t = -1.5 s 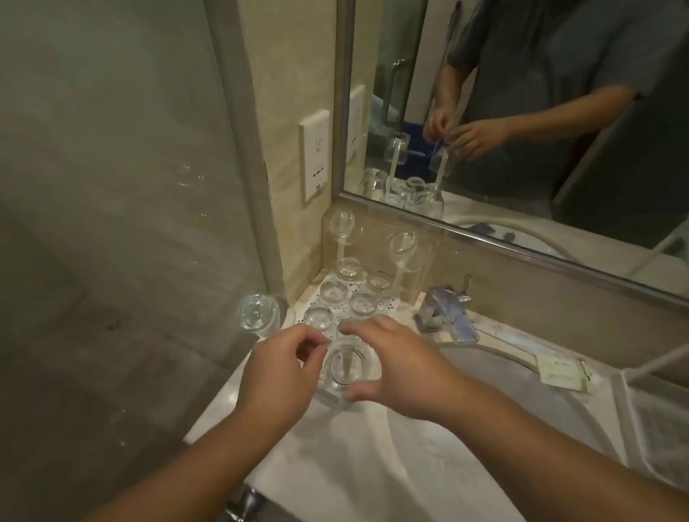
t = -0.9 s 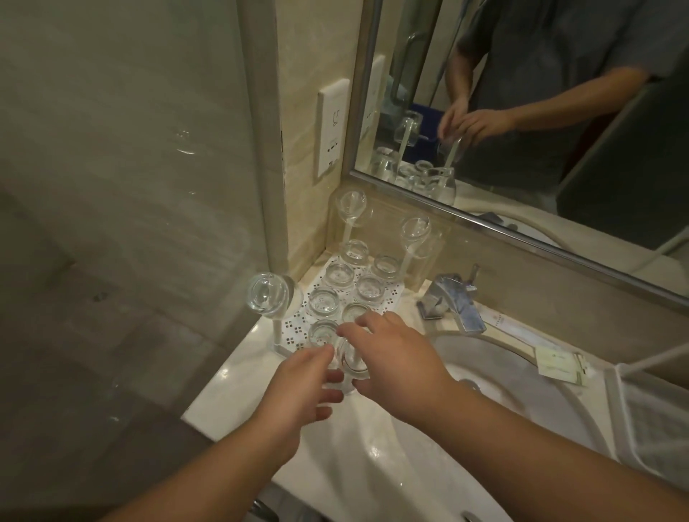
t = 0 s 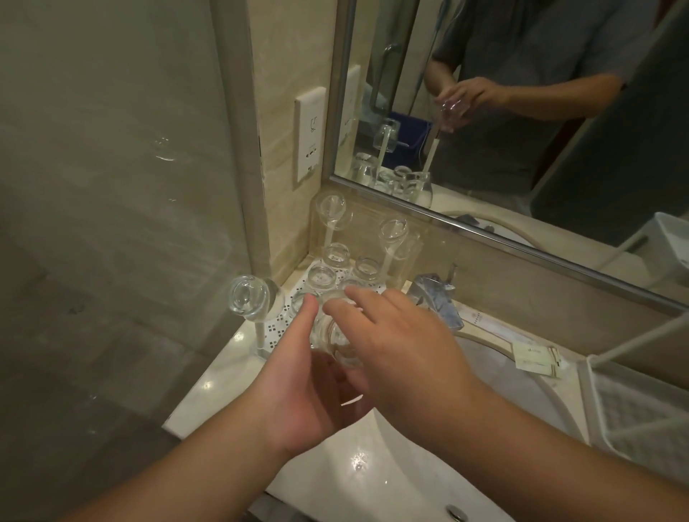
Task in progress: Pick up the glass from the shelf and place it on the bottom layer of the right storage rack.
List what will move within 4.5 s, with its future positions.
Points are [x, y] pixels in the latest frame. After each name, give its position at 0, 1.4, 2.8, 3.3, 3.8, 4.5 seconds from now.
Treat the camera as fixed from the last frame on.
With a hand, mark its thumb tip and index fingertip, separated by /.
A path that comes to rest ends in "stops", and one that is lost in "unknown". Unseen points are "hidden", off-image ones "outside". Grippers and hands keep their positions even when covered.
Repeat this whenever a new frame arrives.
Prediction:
clear drinking glass: [339, 336] [385, 293] [663, 467] [674, 488] [666, 462] [623, 420]
left hand: [317, 290]/[376, 339] [419, 332]/[388, 257] outside outside outside/[676, 433] outside/[637, 496]
right hand: [357, 370]/[334, 313] [380, 335]/[409, 260] outside outside outside [648, 443]/[681, 424]

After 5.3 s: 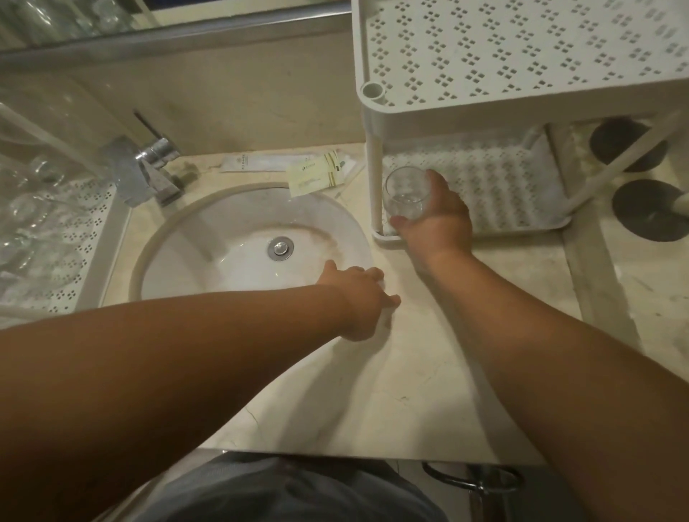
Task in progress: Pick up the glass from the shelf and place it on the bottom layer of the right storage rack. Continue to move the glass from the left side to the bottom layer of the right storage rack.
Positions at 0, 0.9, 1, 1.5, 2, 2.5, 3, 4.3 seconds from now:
clear drinking glass: [407, 194] [400, 171] [398, 170] [395, 159] [392, 154] [401, 158] [401, 158] hidden
left hand: [367, 315]/[398, 294] [367, 314]/[398, 293] [367, 316]/[398, 293] [365, 323]/[397, 292] [367, 319]/[398, 295] [365, 318]/[397, 294] [294, 285]/[302, 284] outside
right hand: [393, 214]/[429, 172] [396, 196]/[412, 175] [393, 195]/[407, 171] [387, 205]/[413, 161] [399, 207]/[415, 153] [410, 207]/[405, 183] [357, 252]/[352, 258] outside

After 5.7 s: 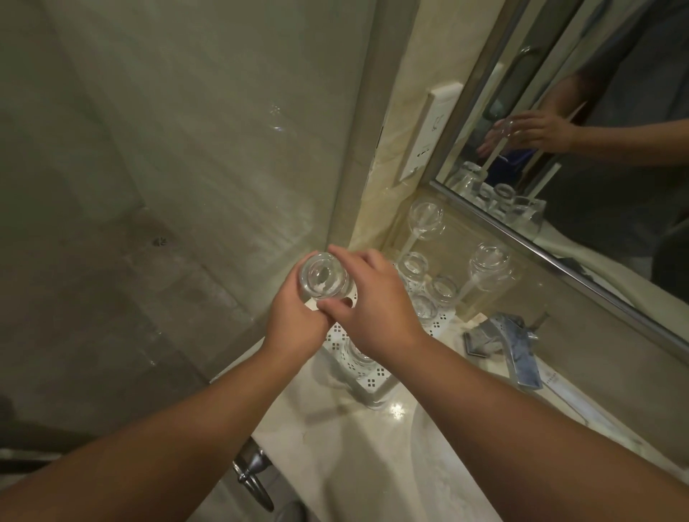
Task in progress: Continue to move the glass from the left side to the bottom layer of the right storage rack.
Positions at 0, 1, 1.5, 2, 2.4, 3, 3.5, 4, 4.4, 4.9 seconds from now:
clear drinking glass: [325, 278] [375, 301] [395, 301] [410, 303] [438, 313] [618, 421] outside outside outside outside
left hand: [347, 307]/[327, 256] [363, 317]/[352, 238] [344, 255]/[420, 282] [408, 263]/[433, 275] [463, 322]/[422, 259] [612, 458]/[584, 350] outside outside outside outside
right hand: [320, 298]/[330, 243] [356, 323]/[380, 259] [381, 325]/[407, 264] [378, 338]/[428, 260] [389, 340]/[467, 256] [537, 430]/[615, 355] outside outside outside outside

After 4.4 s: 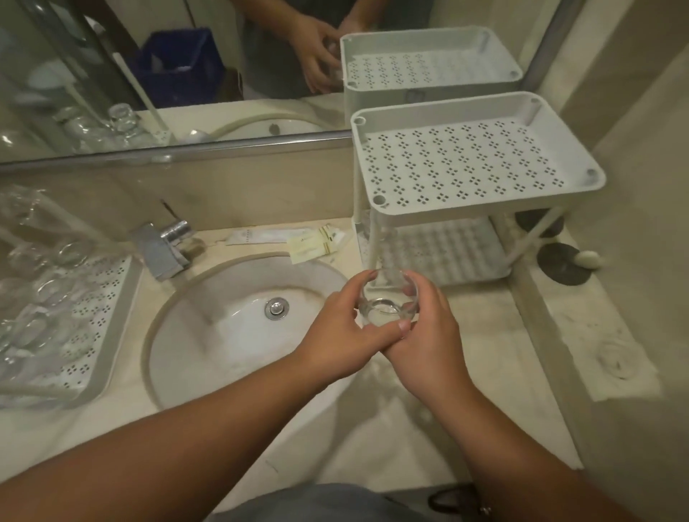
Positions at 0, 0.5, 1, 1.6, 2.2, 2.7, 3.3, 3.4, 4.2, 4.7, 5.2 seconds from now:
clear drinking glass: [388, 300] [416, 275] [418, 259] [415, 254] [420, 237] [413, 233] [410, 230] [409, 229] stops
left hand: [409, 326]/[384, 269] [391, 300]/[373, 267] [384, 328]/[386, 285] [371, 310]/[384, 285] [366, 310]/[385, 286] [352, 306]/[385, 286] [350, 307]/[384, 286] [351, 305]/[385, 286] [346, 327]/[356, 286] [251, 319]/[243, 279] [90, 349]/[69, 303]
right hand: [373, 331]/[403, 272] [393, 293]/[431, 251] [403, 276]/[431, 242] [404, 273]/[424, 239] [406, 255]/[425, 254] [404, 260]/[409, 244] [396, 260]/[404, 225] [396, 260]/[403, 225] [401, 275]/[400, 258] [314, 333]/[310, 318] [134, 337]/[130, 316]

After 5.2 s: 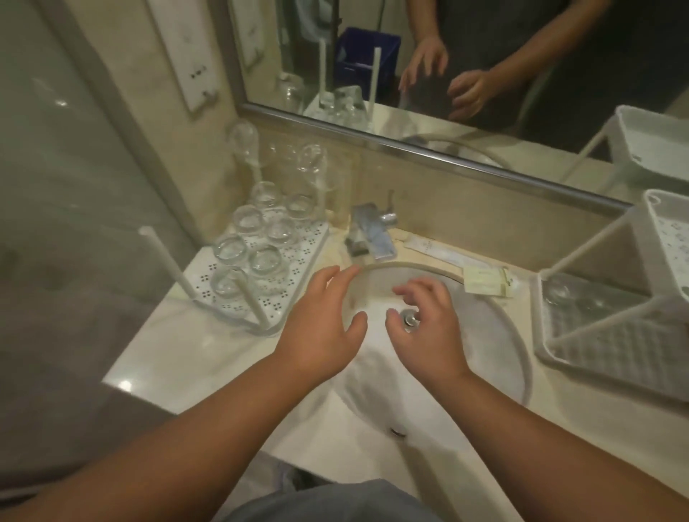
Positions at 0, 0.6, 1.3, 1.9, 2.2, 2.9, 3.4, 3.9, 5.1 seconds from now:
clear drinking glass: [313, 164] [313, 164] [314, 163] [313, 154] [310, 142] [284, 177] [288, 179] [305, 173] [466, 275]
left hand: [363, 310]/[356, 263] [304, 178]/[278, 139] [272, 141]/[291, 165] [281, 147]/[301, 162] [281, 145]/[309, 165] [263, 143]/[313, 177] [275, 133]/[317, 174] [318, 170]/[286, 121] [489, 295]/[467, 241]
right hand: [390, 314]/[391, 293] [325, 224]/[333, 173] [296, 179]/[309, 121] [303, 170]/[308, 127] [300, 166]/[302, 111] [270, 205]/[269, 139] [261, 213]/[275, 134] [290, 200]/[327, 130] [442, 305]/[487, 243]

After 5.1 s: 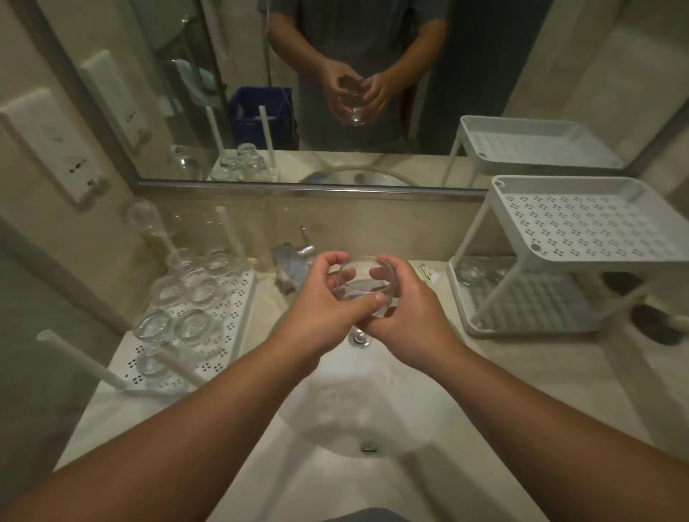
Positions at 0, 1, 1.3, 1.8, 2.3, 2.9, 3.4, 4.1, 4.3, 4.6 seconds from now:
clear drinking glass: [364, 285] [567, 323] [567, 308] [552, 297] [545, 296] [546, 285] [549, 282] [541, 277] stops
left hand: [382, 297]/[354, 257] [586, 339]/[551, 299] [538, 344]/[524, 316] [509, 352]/[498, 343] [509, 343]/[498, 337] [507, 344]/[498, 336] [510, 349]/[500, 340] stops
right hand: [347, 318]/[372, 254] [539, 339]/[568, 305] [544, 317]/[578, 296] [535, 308]/[563, 290] [531, 305]/[556, 286] [536, 296]/[555, 293] [534, 292]/[541, 289] [517, 289]/[525, 279] stops

